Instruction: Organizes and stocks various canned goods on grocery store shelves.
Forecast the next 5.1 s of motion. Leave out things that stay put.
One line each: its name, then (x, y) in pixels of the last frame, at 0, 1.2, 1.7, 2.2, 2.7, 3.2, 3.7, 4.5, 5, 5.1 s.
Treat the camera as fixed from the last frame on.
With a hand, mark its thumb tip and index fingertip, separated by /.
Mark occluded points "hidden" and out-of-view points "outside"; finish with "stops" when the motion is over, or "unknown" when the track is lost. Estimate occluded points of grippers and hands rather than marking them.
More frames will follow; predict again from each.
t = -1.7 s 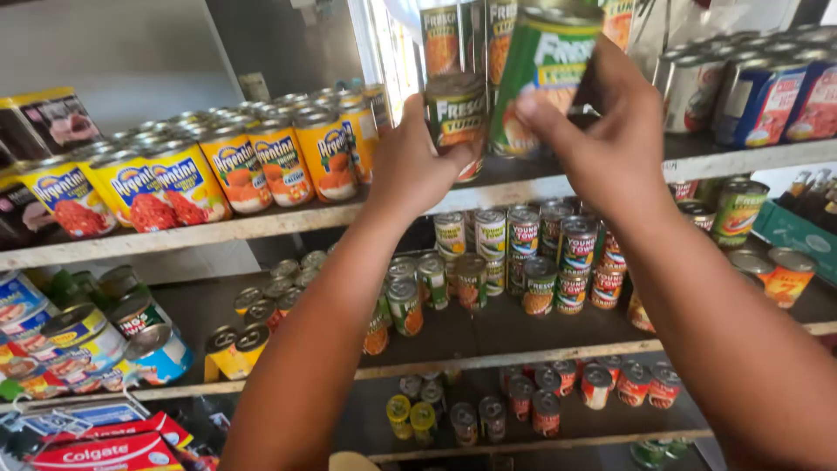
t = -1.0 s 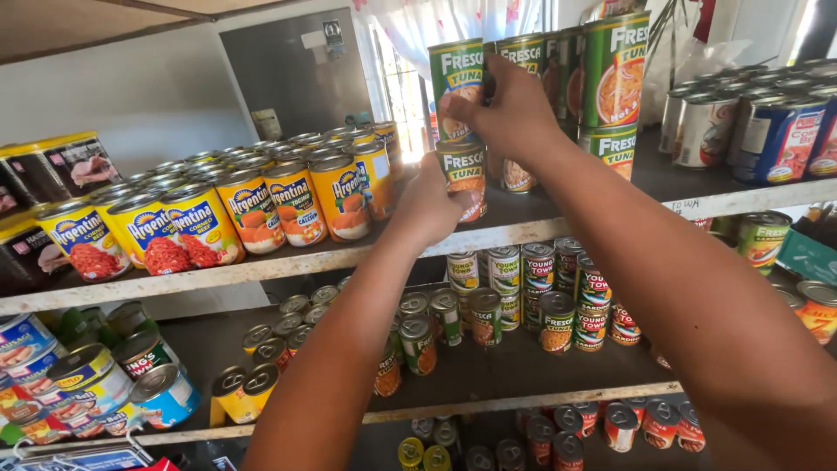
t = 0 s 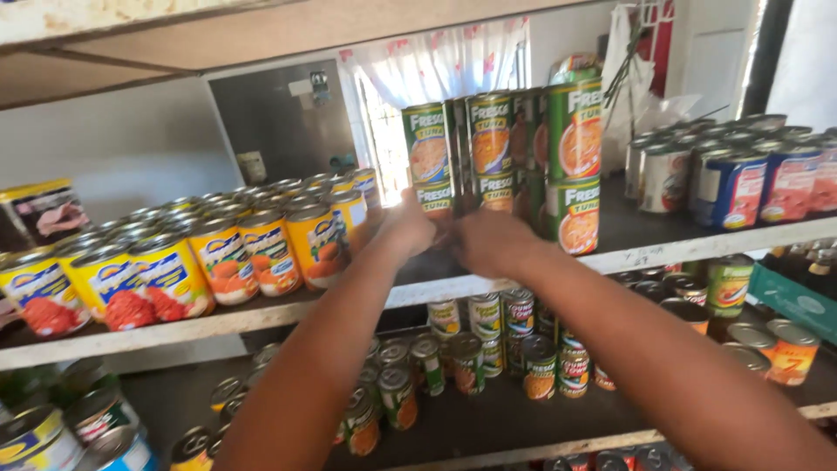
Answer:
green Fresca tuna can: (433, 209) (439, 203) (449, 230) stops
green Fresca tuna can: (399, 398) (399, 398) (399, 398) (400, 399) (401, 400) (449, 416) (452, 413) (502, 369) (447, 380) (448, 375)
green Fresca tuna can: (361, 423) (361, 423) (361, 423) (361, 423) (361, 423) (361, 423) (360, 423) (443, 422) stops
left hand: (434, 226)/(408, 198) (447, 214)/(411, 186) (434, 205)/(432, 207) (423, 335)/(424, 318) (421, 410)/(410, 388) (427, 424)/(425, 418) (384, 427)/(339, 414) (462, 448)/(428, 404) stops
right hand: (455, 245)/(458, 242) (445, 266)/(428, 246) (451, 253)/(446, 240) (442, 342)/(446, 334) (455, 417)/(454, 411) (442, 450)/(451, 401) (445, 449)/(459, 396) (487, 385)/(505, 360) (432, 414)/(451, 361) (436, 410)/(453, 357)

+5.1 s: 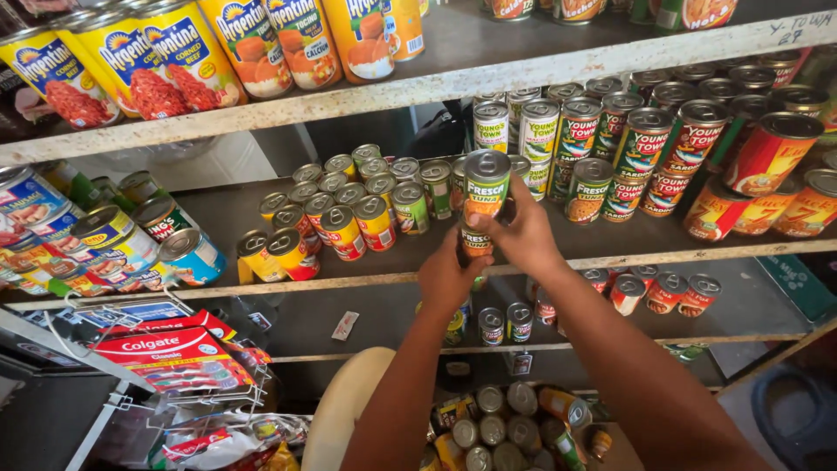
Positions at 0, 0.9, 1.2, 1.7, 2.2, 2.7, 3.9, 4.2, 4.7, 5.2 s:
green Fresca tuna can: (485, 187) (476, 190) (482, 194) (521, 168) outside outside outside outside outside hidden
green Fresca tuna can: (476, 238) (476, 239) (476, 239) (512, 233) outside outside outside outside outside outside
left hand: (494, 259)/(462, 222) (491, 260)/(464, 225) (488, 257)/(461, 221) (522, 255)/(483, 211) (627, 36)/outside outside outside outside outside (511, 197)/(509, 190)
right hand: (470, 219)/(491, 170) (473, 230)/(490, 179) (477, 237)/(495, 186) (517, 231)/(549, 163) outside outside outside outside outside (535, 205)/(530, 196)

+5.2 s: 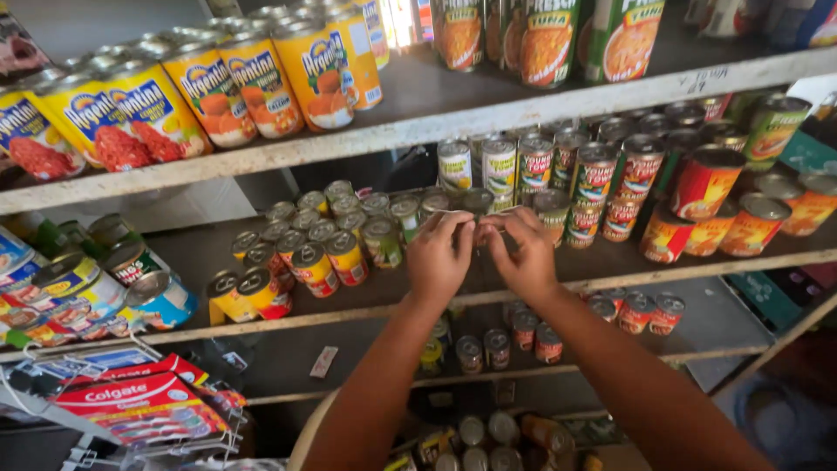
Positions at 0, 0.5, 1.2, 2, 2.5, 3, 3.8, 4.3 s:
green Fresca tuna can: (475, 207) (476, 210) (488, 231) (491, 237) (497, 231) (506, 202) (459, 206) (468, 206)
green Fresca tuna can: (435, 209) (435, 209) (435, 207) (455, 245) (458, 249) (460, 249) (462, 253) (469, 251)
left hand: (470, 221)/(468, 215) (479, 229)/(476, 203) (436, 214)/(427, 196) (456, 241)/(435, 211) (470, 268)/(446, 237) (471, 270)/(451, 239) (475, 271)/(452, 237) (480, 266)/(454, 230)
right hand: (492, 227)/(487, 220) (496, 249)/(503, 232) (477, 253)/(497, 220) (477, 261)/(500, 221) (482, 259)/(498, 219) (496, 224)/(502, 200) (458, 238)/(458, 193) (472, 243)/(487, 199)

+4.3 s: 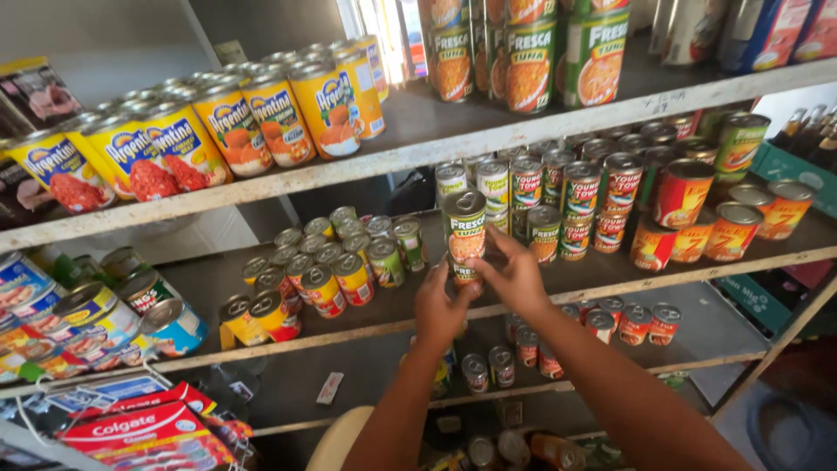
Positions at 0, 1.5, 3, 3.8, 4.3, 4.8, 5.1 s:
green Fresca tuna can: (464, 228) outside hidden hidden hidden hidden hidden
green Fresca tuna can: (467, 271) (558, 55) (540, 97) stops
green Fresca tuna can: (409, 243) (409, 243) (409, 243) (433, 249) (471, 276) (466, 291) (466, 291)
left hand: (479, 284)/(452, 251) (572, 69)/(532, 45) (426, 259)/(423, 249) (438, 252)/(426, 236) (467, 284)/(470, 275) (492, 378)/(491, 370) (531, 458)/(526, 444)
right hand: (470, 262)/(481, 221) (570, 7)/outside (456, 264)/(455, 256) (451, 288)/(462, 255) (462, 298)/(481, 262) (507, 332)/(520, 308) (550, 417)/(550, 414)

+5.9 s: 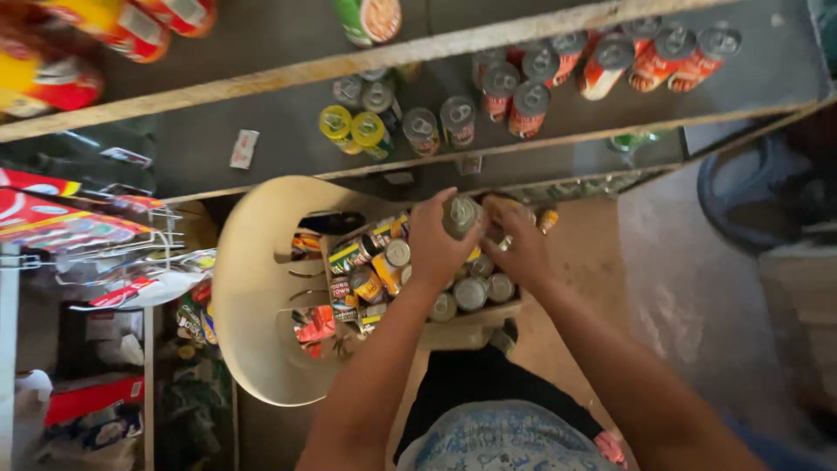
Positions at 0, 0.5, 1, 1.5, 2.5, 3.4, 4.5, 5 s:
green Fresca tuna can: (368, 18) (368, 18) (368, 18) outside outside hidden hidden hidden
green Fresca tuna can: (460, 216) (366, 246) outside outside hidden hidden hidden hidden
left hand: (477, 226)/(453, 189) (428, 203)/(385, 133) outside (376, 7)/outside outside unknown
right hand: (482, 236)/(491, 201) (424, 239)/(426, 170) (344, 11)/outside outside unknown

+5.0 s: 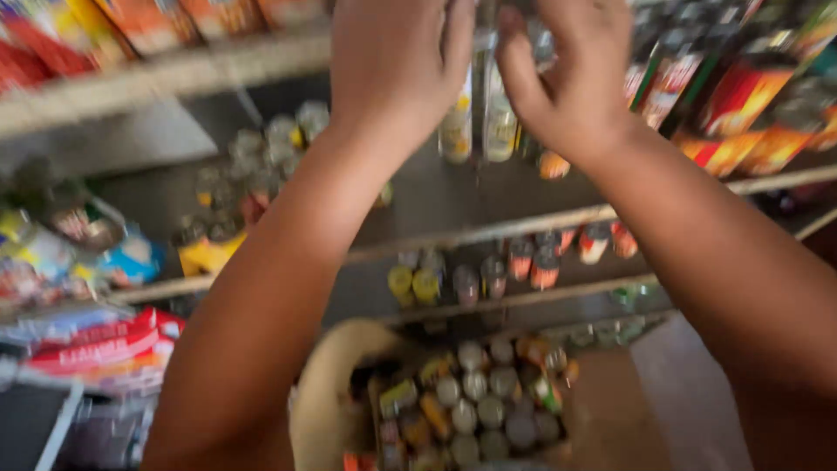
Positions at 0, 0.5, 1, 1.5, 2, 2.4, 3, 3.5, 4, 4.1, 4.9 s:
green Fresca tuna can: (545, 394) (545, 394) (539, 382) (533, 372) (532, 369) (538, 378) (533, 347) (495, 323) (450, 254) (443, 229) (448, 201)
left hand: (464, 1)/outside (455, 298)/(452, 284) (468, 403)/(465, 391) (501, 411)/(491, 390) (498, 403)/(487, 386) (516, 374)/(513, 352) (525, 372)/(512, 332) (503, 352)/(472, 306) (453, 290)/(419, 244) (443, 265)/(413, 220) (469, 230)/(435, 184)
right hand: (524, 24)/(517, 13) (469, 299)/(460, 286) (511, 392)/(504, 380) (539, 396)/(543, 356) (529, 384)/(543, 356) (538, 395)/(544, 358) (528, 371)/(531, 324) (485, 354)/(506, 285) (448, 280)/(473, 214) (438, 255)/(465, 185) (522, 177)/(542, 138)

